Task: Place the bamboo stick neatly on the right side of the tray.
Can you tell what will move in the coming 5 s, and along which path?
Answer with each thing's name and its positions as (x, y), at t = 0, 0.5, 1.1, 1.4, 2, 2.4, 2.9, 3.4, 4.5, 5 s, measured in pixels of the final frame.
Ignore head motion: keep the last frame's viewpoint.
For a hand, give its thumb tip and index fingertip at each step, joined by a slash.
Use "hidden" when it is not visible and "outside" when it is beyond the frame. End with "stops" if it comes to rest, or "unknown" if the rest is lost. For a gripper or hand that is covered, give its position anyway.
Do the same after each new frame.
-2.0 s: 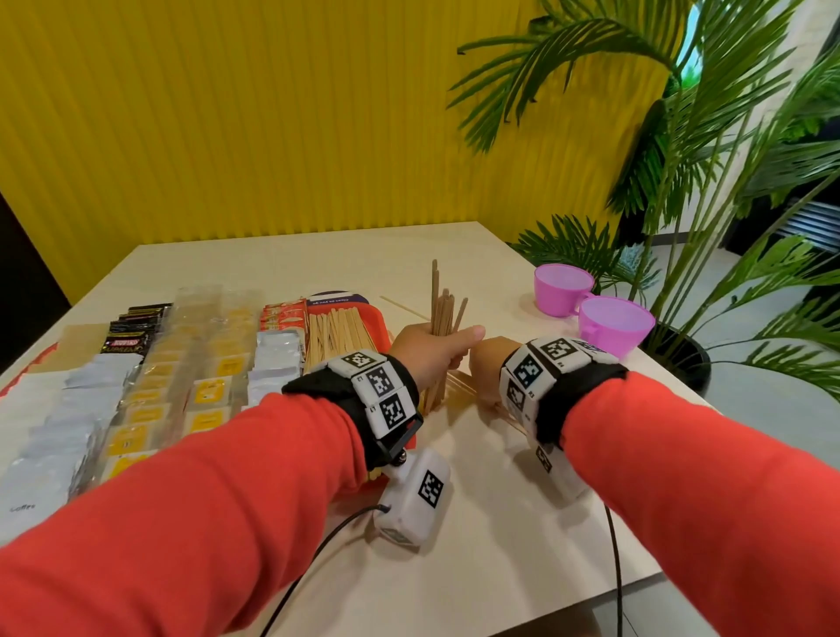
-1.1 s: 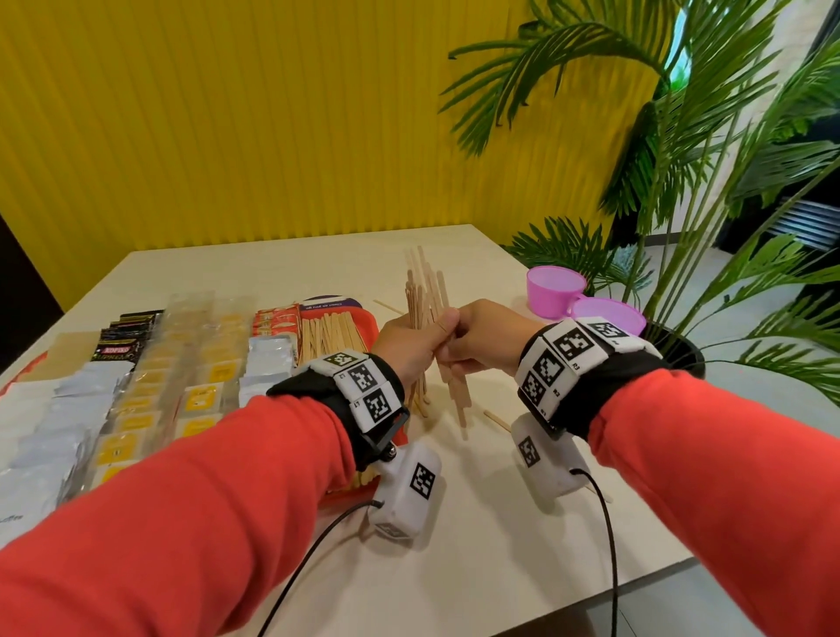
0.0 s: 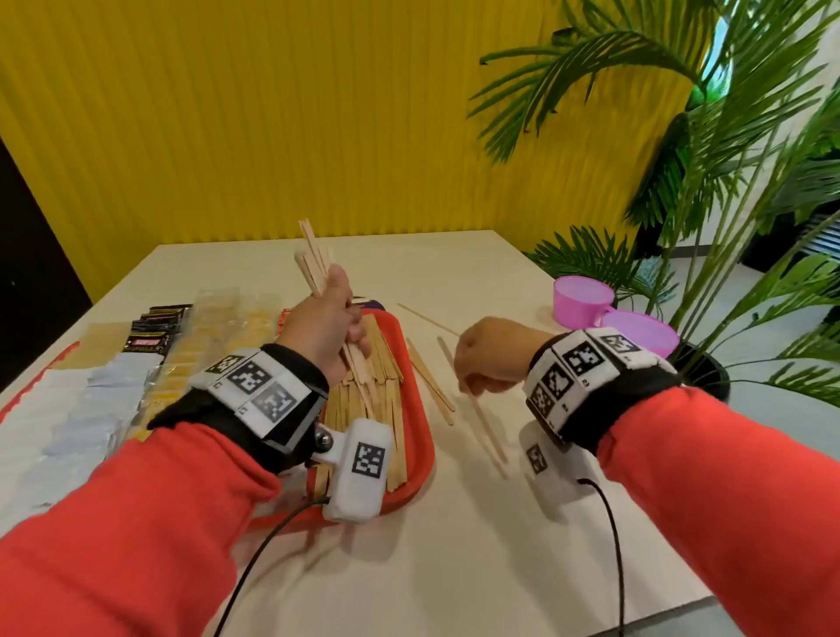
large bundle of bamboo sticks: (335, 315) (335, 356) (349, 337) (432, 336) (499, 460) (495, 465) (487, 463) (429, 395) (371, 436) (372, 453)
left hand: (341, 264)/(358, 296) (342, 321)/(353, 333) (364, 281)/(362, 325) (455, 278)/(442, 344) (566, 477)/(550, 470) (532, 480)/(543, 480) (524, 482)/(539, 484) (443, 429)/(460, 405) (345, 429)/(353, 412) (357, 427)/(365, 424)
right hand: (461, 370)/(462, 387) (352, 359)/(359, 373) (344, 418)/(352, 429) (422, 428)/(418, 412) (518, 386)/(565, 279) (519, 409)/(522, 298) (486, 430)/(482, 369) (428, 350)/(419, 342) (374, 417)/(381, 425) (382, 453)/(371, 421)

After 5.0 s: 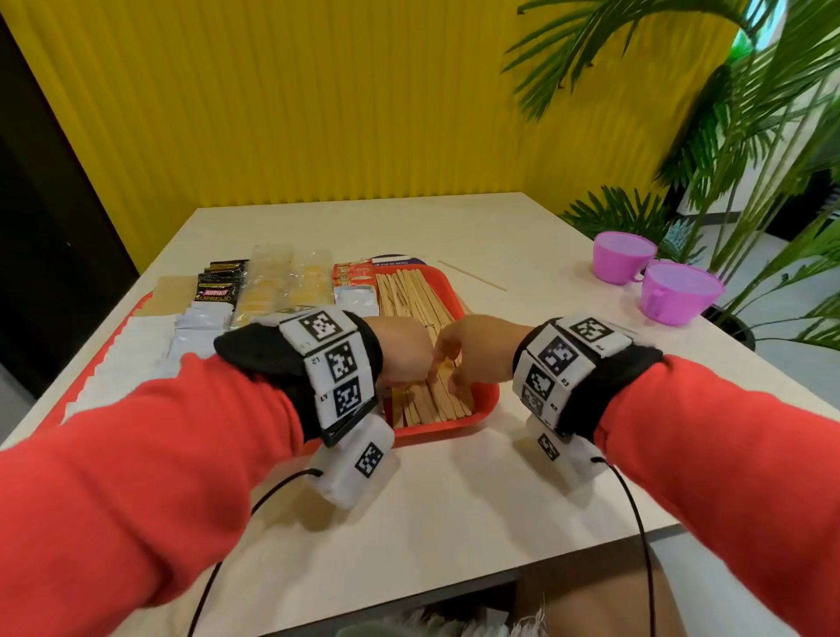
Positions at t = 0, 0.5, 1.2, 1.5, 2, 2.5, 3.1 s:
small bunch of bamboo sticks: (489, 332) (489, 332) (493, 299) (490, 290) (505, 306) (477, 317) (474, 302)
left hand: (428, 363)/(430, 363) (429, 339)/(424, 343) (474, 290)/(464, 300) (499, 344)/(476, 338) (483, 355)/(455, 343) (465, 347)/(465, 339) (468, 349)/(466, 344)
right hand: (450, 387)/(435, 361) (473, 326)/(467, 297) (481, 311)/(497, 314) (507, 319)/(512, 320) (524, 331)/(524, 322) (453, 338)/(484, 332) (484, 325)/(474, 317)

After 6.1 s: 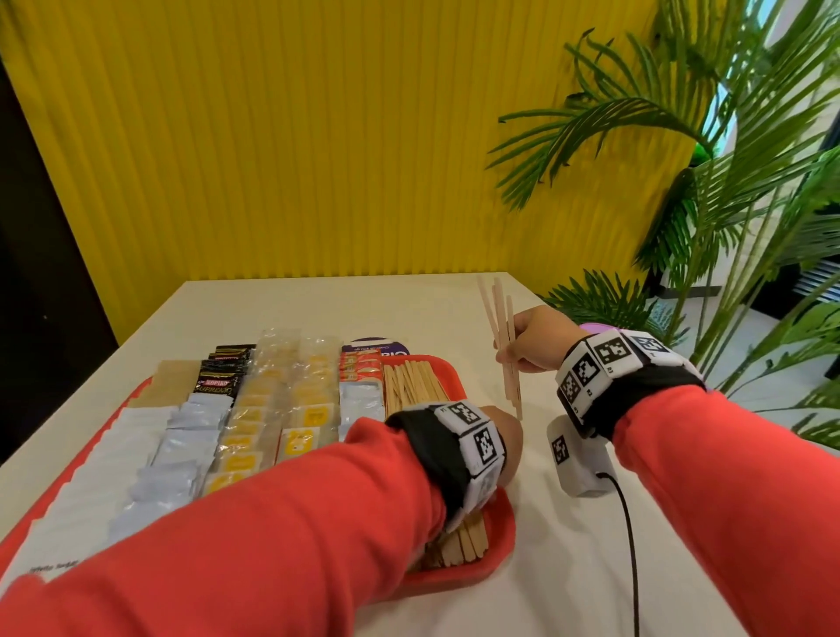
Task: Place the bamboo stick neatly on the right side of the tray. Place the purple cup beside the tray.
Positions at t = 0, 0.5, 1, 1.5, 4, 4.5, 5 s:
small bunch of bamboo sticks: (505, 344) (503, 349) (508, 376) (429, 345) hidden hidden hidden
red tray of sachets and sticks: (266, 444) (266, 444) (266, 444) (266, 444) (243, 542) (297, 429) (320, 363)
right hand: (500, 355)/(497, 350) (499, 360)/(490, 358) (505, 392)/(505, 394) (428, 357)/(436, 357) (506, 574)/(504, 549) (492, 465)/(492, 459) (481, 413)/(486, 410)

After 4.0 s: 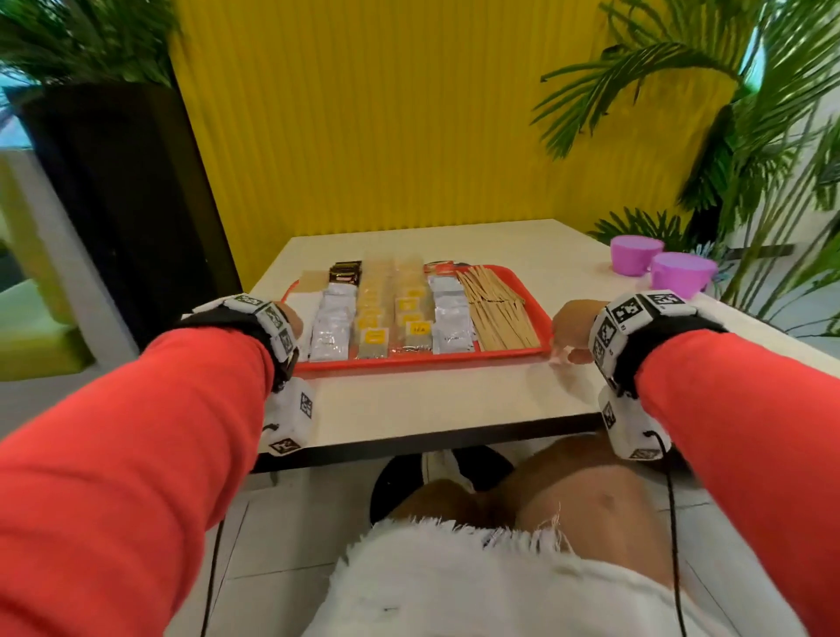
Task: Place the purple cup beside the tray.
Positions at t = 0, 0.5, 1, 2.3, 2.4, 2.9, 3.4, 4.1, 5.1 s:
red tray of sachets and sticks: (398, 315) (410, 287) (413, 266) (415, 274) (415, 274) (415, 274) (415, 274) (410, 252) (388, 249)
right hand: (553, 353)/(552, 348) (543, 315)/(543, 312) (534, 294)/(537, 297) (485, 286)/(484, 272) (483, 286)/(474, 282) (504, 281)/(497, 279) (549, 304)/(542, 304) (530, 288)/(527, 285) (496, 280)/(498, 270)

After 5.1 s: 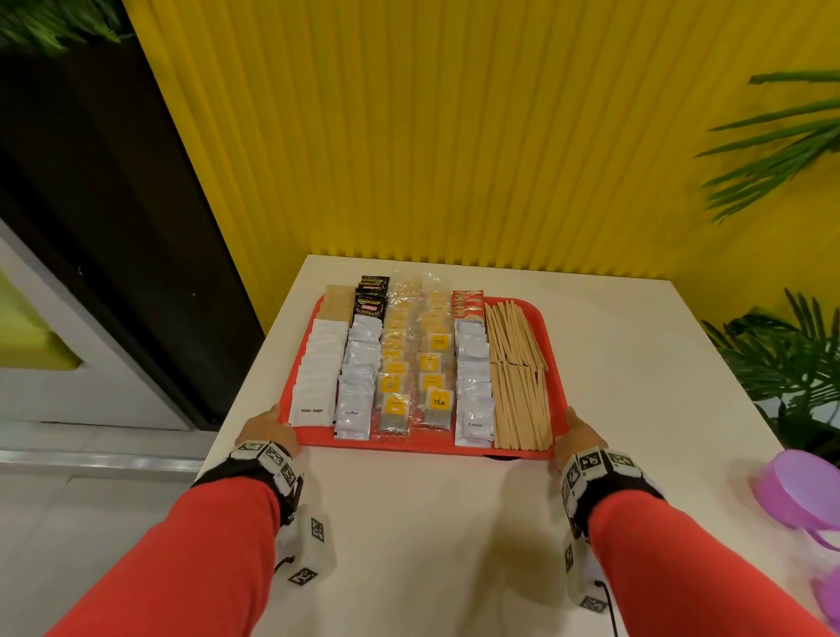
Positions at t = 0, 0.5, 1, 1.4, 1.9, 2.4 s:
left hand: (286, 429)/(278, 409) (290, 430)/(283, 412) (287, 435)/(278, 421) (303, 427)/(302, 400) (527, 499)/(539, 474) (607, 551)/(623, 533)
right hand: (566, 443)/(572, 409) (561, 441)/(575, 417) (562, 488)/(571, 461) (646, 579)/(614, 553) outside/(830, 632) (823, 624)/(833, 614)

